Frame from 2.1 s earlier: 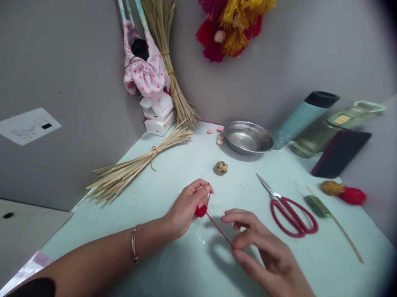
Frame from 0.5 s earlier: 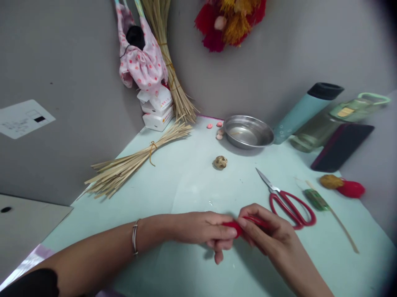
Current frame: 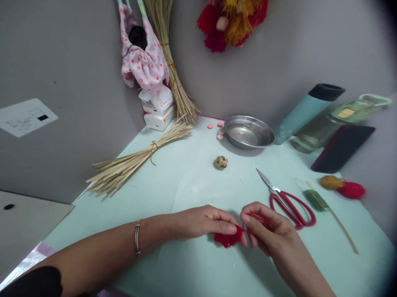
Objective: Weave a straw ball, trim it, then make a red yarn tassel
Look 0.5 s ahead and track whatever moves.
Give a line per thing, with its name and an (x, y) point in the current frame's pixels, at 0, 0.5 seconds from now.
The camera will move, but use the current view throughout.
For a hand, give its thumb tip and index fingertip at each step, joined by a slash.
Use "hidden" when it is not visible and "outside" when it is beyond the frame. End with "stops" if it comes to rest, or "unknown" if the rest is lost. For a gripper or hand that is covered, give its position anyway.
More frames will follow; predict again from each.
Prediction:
red yarn tassel bundle: (230, 237) (232, 228)
left hand: (243, 230)/(245, 246) (236, 230)/(235, 229)

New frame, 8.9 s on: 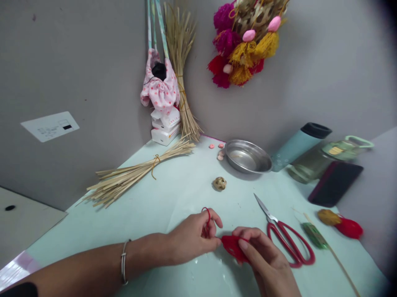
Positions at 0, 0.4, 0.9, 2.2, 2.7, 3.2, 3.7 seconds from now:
red yarn tassel bundle: (233, 246) (234, 240) (232, 248) (228, 257) (232, 248) (230, 253) (229, 264)
left hand: (220, 246)/(221, 232) (221, 245)/(219, 243) (221, 247)/(223, 243) (221, 237)/(222, 232) (223, 235)/(222, 235) (225, 251)/(221, 248) (227, 253)/(227, 259)
right hand: (239, 237)/(241, 242) (243, 234)/(237, 223) (237, 236)/(236, 236) (231, 241)/(231, 246) (238, 238)/(236, 226) (244, 237)/(243, 238) (220, 266)/(226, 224)

